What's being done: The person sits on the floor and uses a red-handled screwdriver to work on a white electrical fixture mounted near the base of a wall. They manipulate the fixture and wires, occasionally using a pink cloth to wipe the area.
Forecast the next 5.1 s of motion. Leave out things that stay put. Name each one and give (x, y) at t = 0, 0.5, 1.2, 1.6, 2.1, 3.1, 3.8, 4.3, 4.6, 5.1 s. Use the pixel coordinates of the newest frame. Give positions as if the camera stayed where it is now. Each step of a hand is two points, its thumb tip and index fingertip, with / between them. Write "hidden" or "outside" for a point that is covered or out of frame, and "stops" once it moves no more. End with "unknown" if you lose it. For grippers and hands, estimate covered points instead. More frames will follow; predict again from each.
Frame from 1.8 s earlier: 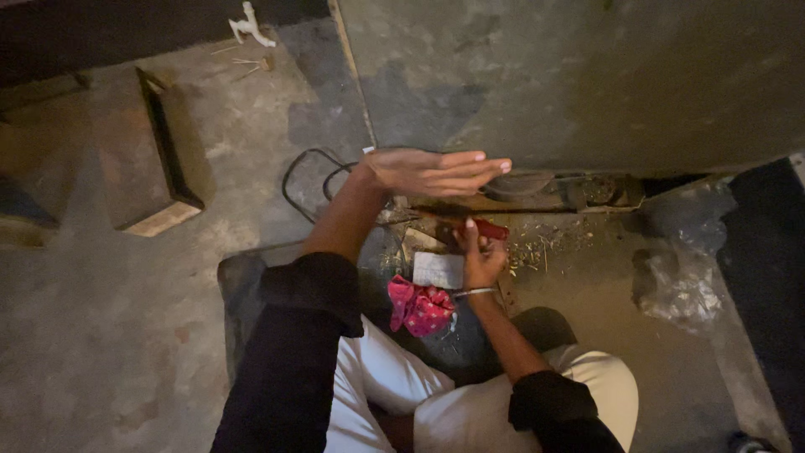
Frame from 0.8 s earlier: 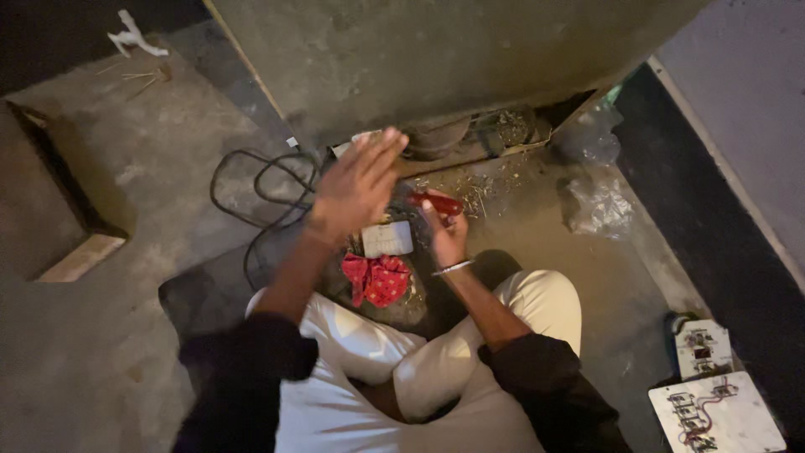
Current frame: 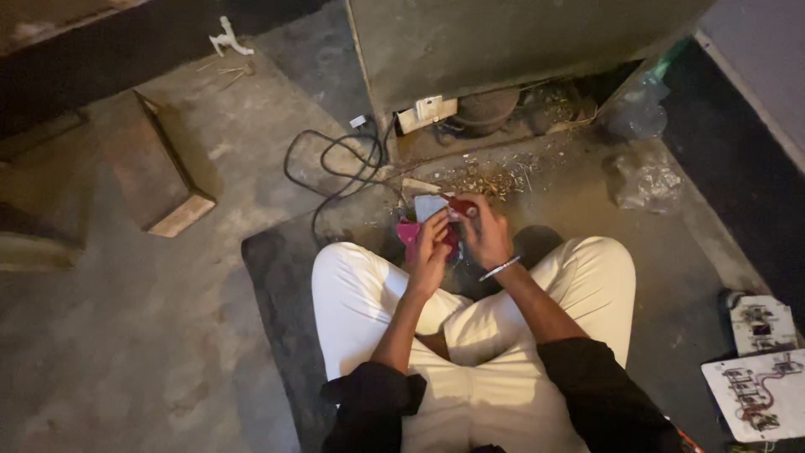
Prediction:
red-handled screwdriver: (458, 205) (470, 200) (498, 197) (503, 195) (500, 193) (503, 193) (502, 191) (502, 191) (499, 191) (484, 195)
pink patterned cloth: (421, 239) (421, 239) (431, 248) (435, 208) (403, 203) (414, 201) (371, 221) stops
left hand: (447, 241)/(444, 211) (434, 225)/(432, 209) (434, 256)/(431, 236) (440, 233)/(449, 208) (415, 218)/(410, 193) (417, 231)/(420, 200) (409, 227)/(388, 205) (435, 236)/(412, 202) (437, 233)/(435, 202) (444, 230)/(436, 195)
right hand: (462, 216)/(462, 195) (470, 212)/(479, 196) (492, 198)/(507, 189) (494, 196)/(509, 187) (494, 196)/(507, 186) (499, 194)/(514, 185) (499, 191)/(514, 183) (495, 192)/(511, 183) (492, 193)/(508, 181) (475, 199)/(497, 183)

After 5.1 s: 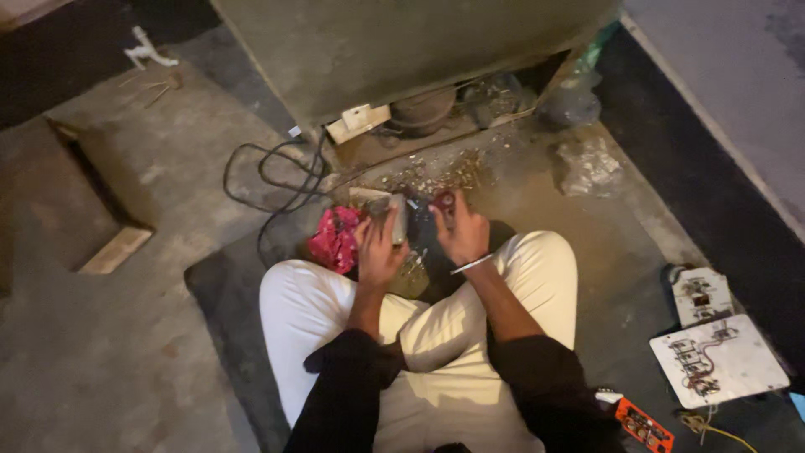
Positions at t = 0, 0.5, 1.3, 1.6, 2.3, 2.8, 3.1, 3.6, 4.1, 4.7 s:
red-handled screwdriver: (441, 203) (448, 214) (439, 227) (426, 214) (414, 204) (411, 203) (408, 188) (404, 161) (399, 130) (394, 135)
white plastic box: (396, 219) (428, 185) (500, 187) stops
left hand: (406, 242)/(393, 207) (440, 204)/(411, 158) (404, 249)/(406, 233) (388, 265)/(389, 247) (377, 279)/(375, 262) (391, 280)/(389, 266) (393, 273)/(391, 257) (406, 256)/(392, 232) (394, 209)/(381, 190) (338, 161)/(310, 138)
right hand: (432, 208)/(453, 189) (436, 220)/(456, 205) (432, 232)/(439, 216) (425, 227)/(429, 220) (415, 212)/(420, 207) (416, 206)/(424, 202) (418, 216)/(429, 197) (422, 215)/(426, 208) (416, 169)/(418, 155) (407, 157)/(396, 147)

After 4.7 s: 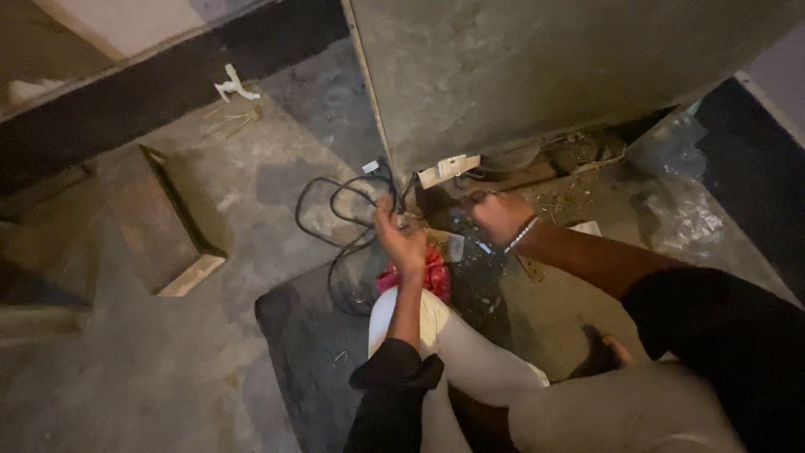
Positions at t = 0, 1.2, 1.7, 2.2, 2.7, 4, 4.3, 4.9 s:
red-handled screwdriver: (473, 198) hidden hidden (472, 192) hidden (482, 183) (485, 176) (480, 181)
left hand: (409, 218)/(384, 193) (416, 175)/(392, 165) (412, 178)/(387, 166) (419, 179)/(390, 165) (415, 172)/(391, 159) (412, 166)/(395, 155) (404, 171)/(400, 159) (417, 166)/(401, 169)
right hand: (485, 222)/(473, 210) (442, 179)/(444, 180) (457, 198)/(459, 196) (470, 190)/(479, 186) (468, 193)/(471, 192) (469, 183)/(480, 179) (472, 175)/(481, 171) (467, 182)/(470, 181)

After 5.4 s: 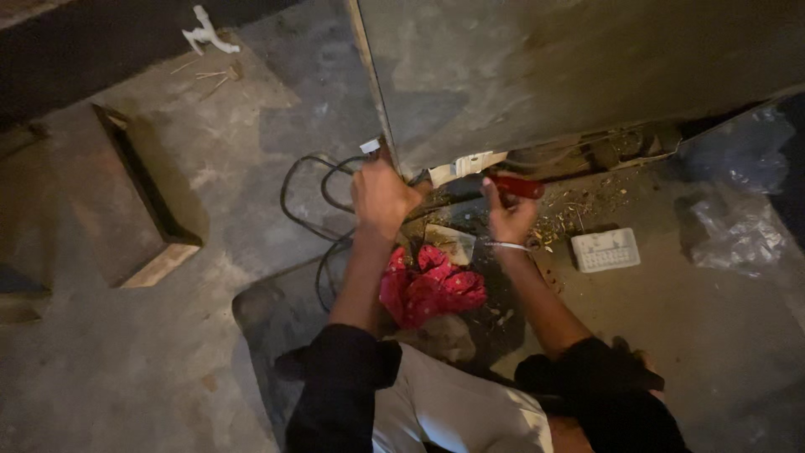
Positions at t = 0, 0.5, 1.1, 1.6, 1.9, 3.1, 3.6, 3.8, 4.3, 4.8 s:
red-handled screwdriver: (501, 185) (506, 202) (504, 193) (512, 197) (512, 187) (506, 196) (509, 186) (505, 193) (509, 198) (497, 189)
left hand: (427, 189)/(390, 184) (430, 185)/(402, 185) (429, 186)/(409, 167) (430, 185)/(403, 171) stops
right hand: (487, 184)/(498, 177) (492, 199)/(501, 200) (493, 187)/(512, 188) (500, 194)/(510, 194) (502, 182)/(507, 183) (499, 194)/(507, 196) (501, 182)/(517, 182) (494, 183)/(509, 182) (499, 192)/(512, 192) (489, 189)/(501, 189)

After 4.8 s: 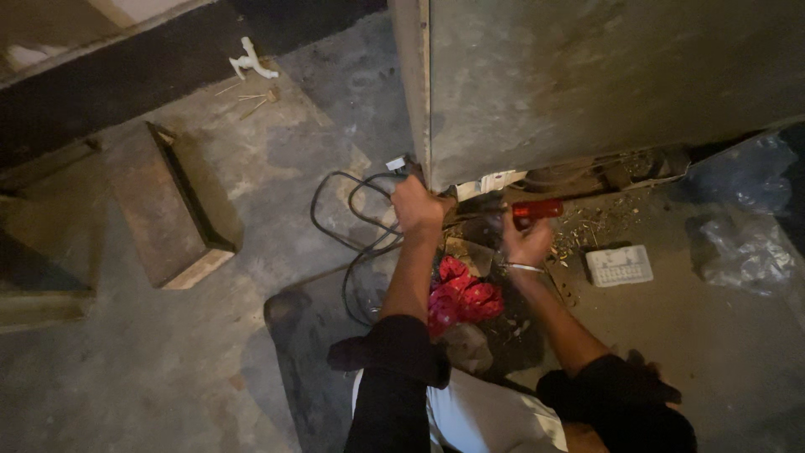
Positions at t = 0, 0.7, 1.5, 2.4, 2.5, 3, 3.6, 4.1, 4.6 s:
red-handled screwdriver: (516, 210) (518, 213) (518, 220) (514, 223) (515, 222) (510, 224) (503, 223) (508, 221) (519, 219)

